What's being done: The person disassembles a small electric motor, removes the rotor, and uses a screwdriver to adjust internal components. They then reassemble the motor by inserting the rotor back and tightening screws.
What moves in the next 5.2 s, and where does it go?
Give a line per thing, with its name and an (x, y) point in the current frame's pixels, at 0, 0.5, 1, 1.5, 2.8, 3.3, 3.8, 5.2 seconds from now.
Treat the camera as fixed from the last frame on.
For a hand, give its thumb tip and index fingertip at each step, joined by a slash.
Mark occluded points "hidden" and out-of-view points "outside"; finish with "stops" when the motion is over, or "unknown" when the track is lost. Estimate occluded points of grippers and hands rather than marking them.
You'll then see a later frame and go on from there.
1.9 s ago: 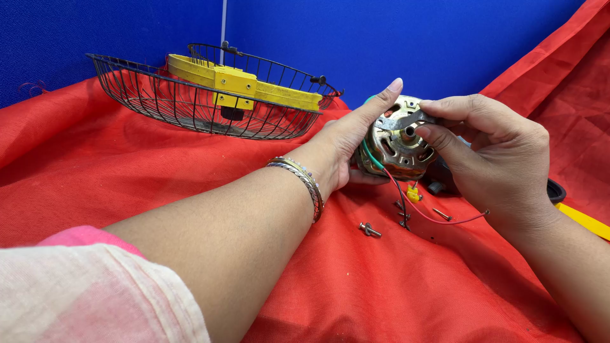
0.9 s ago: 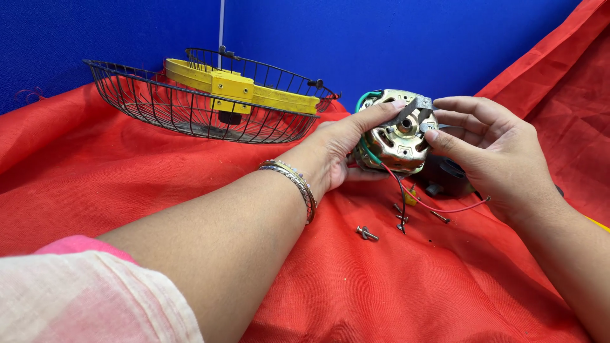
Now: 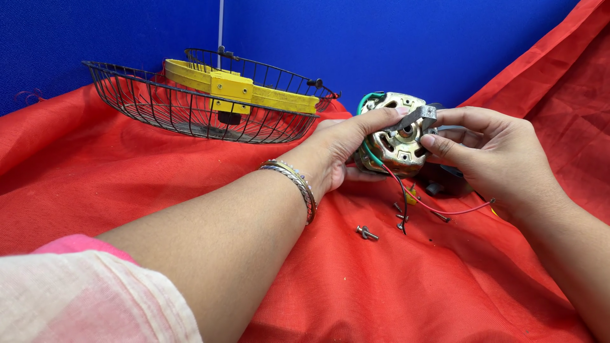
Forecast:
brass-coloured electric motor with wires: (396, 136) (393, 136) (407, 139) (424, 131) (407, 132) (394, 124) (389, 124) (402, 125)
grey metal bracket: (422, 116) (423, 116) (426, 125) (452, 115) (428, 108) (412, 94) (407, 97) (425, 104)
left hand: (398, 112)/(397, 125) (398, 110)/(396, 124) (418, 114)/(409, 129) (426, 115)/(413, 124) (403, 102)/(414, 113) (389, 95)/(404, 112) (379, 97)/(390, 108) (395, 97)/(395, 104)
right hand: (431, 139)/(425, 121) (416, 138)/(418, 108) (434, 111)/(395, 111) (462, 91)/(409, 107) (458, 93)/(402, 103) (451, 113)/(447, 95) (427, 141)/(421, 120) (422, 137)/(425, 123)

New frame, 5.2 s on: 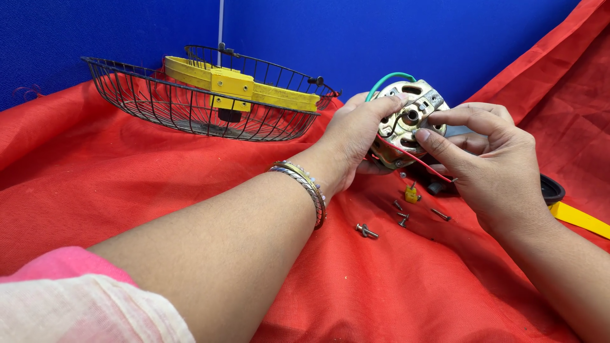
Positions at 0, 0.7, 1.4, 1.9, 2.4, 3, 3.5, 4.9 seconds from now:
brass-coloured electric motor with wires: (406, 125) (404, 122) (407, 117) (403, 109) (392, 98) (394, 123) stops
grey metal bracket: (430, 103) (426, 98) (427, 95) (420, 91) (411, 80) (416, 99) stops
small metal screw: (397, 205) (397, 205) (397, 205) (397, 205) (397, 205) (452, 119) (430, 126) (421, 132)
left hand: (399, 96)/(399, 103) (395, 93)/(397, 101) (395, 91)/(399, 97) (393, 84)/(392, 89) (381, 72)/(379, 72) (388, 94)/(390, 104) stops
right hand: (426, 137)/(429, 122) (425, 133)/(430, 117) (429, 134)/(432, 117) (468, 118)/(473, 97) (416, 197)/(401, 183) (462, 127)/(455, 116) (442, 126)/(436, 113) (429, 139)/(432, 127)

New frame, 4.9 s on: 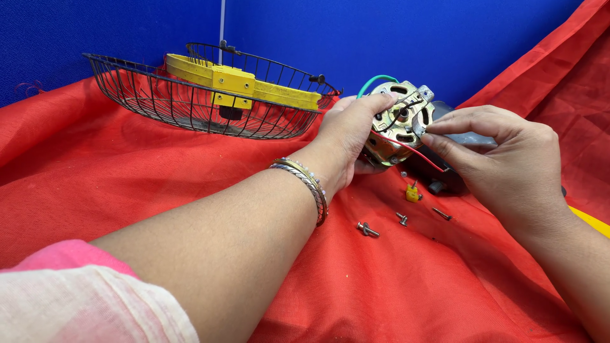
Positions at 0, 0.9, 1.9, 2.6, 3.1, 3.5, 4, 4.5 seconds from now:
grey metal bracket: (420, 99) (419, 99) (423, 105) (422, 105) (423, 105) (417, 98) (412, 97) (410, 112)
small metal screw: (422, 132) (423, 133) (413, 136) (417, 136) (417, 137) (418, 130) (416, 128) (410, 141)
left hand: (391, 94)/(388, 104) (391, 94)/(389, 102) (393, 100)/(388, 105) (392, 100)/(385, 104) (397, 100)/(381, 101) (392, 93)/(374, 99) stops
right hand: (430, 139)/(433, 127) (434, 139)/(430, 115) (426, 141)/(428, 133) (429, 143)/(428, 132) (428, 144)/(427, 137) (432, 143)/(423, 132) (434, 146)/(422, 126) (535, 255)/(543, 227)

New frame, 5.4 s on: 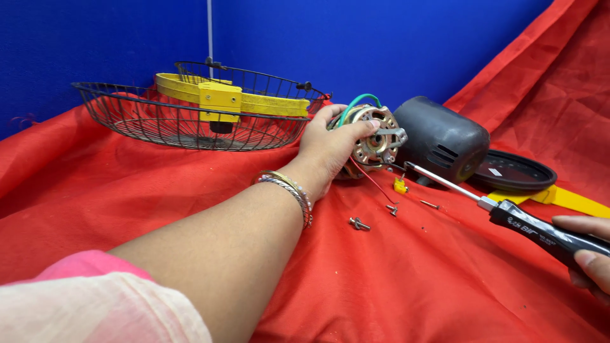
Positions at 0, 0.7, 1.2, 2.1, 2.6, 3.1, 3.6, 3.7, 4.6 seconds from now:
grey metal bracket: (395, 135) (396, 138) (397, 139) (402, 153) (404, 158) (405, 159) (402, 163) (402, 163) (397, 155)
small metal screw: (389, 159) (389, 162) (388, 163) (387, 173) (387, 177) (386, 177) (385, 181) (385, 181) (384, 175)
black-handled screwdriver: (515, 217) (507, 218) (504, 219) (507, 220) (507, 224) (504, 229) (503, 236) (503, 236) (497, 228)
left hand: (376, 124)/(357, 109) (377, 126)/(361, 111) (378, 128)/(360, 112) (384, 138)/(364, 113) (389, 144)/(367, 115) (389, 145)/(366, 116) (387, 149)/(363, 117) (388, 148)/(365, 118) (381, 143)/(358, 115)
right hand: (580, 252)/(566, 225) (552, 252)/(542, 228) (547, 254)/(537, 227) (545, 252)/(531, 216) (536, 227)/(515, 226) (532, 266)/(534, 241) (536, 235)/(530, 242) (540, 242)/(539, 252) (534, 235)/(538, 242)

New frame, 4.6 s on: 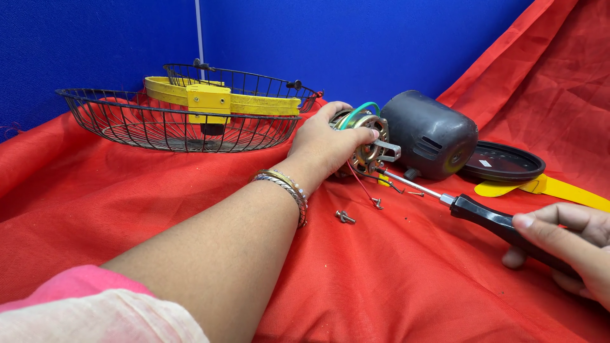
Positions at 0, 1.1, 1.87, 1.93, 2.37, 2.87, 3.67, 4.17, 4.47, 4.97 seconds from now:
black-handled screwdriver: (489, 218) (493, 215) (495, 206) (495, 207) (491, 209) (494, 207) (488, 218) (493, 212) (492, 214) (493, 207)
right hand: (525, 223)/(529, 231) (519, 243)/(548, 207) (529, 239)/(543, 204) (529, 242)/(544, 207) (534, 245)/(553, 206) (544, 234)/(560, 205) (540, 220)/(526, 221) (528, 233)/(536, 219) (539, 210)/(532, 208) (529, 232)/(540, 221)

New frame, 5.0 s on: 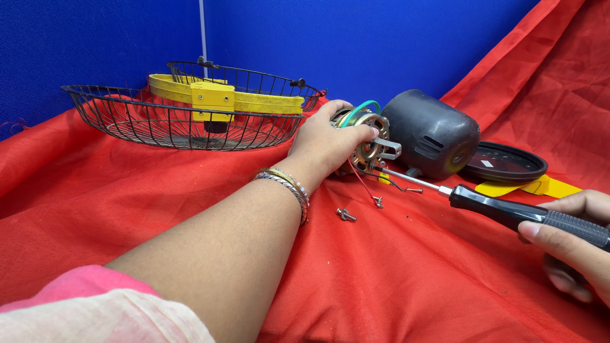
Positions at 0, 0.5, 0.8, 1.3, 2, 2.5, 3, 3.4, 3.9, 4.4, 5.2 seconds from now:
right hand: (530, 233)/(541, 222) (543, 218)/(540, 233) (533, 230)/(544, 216) (537, 218)/(532, 224) (540, 222)/(556, 206) (545, 215)/(548, 209) (561, 209)/(554, 211) (538, 235)/(552, 201) (546, 220)/(544, 225) (537, 225)/(530, 210) (525, 256)/(551, 216)

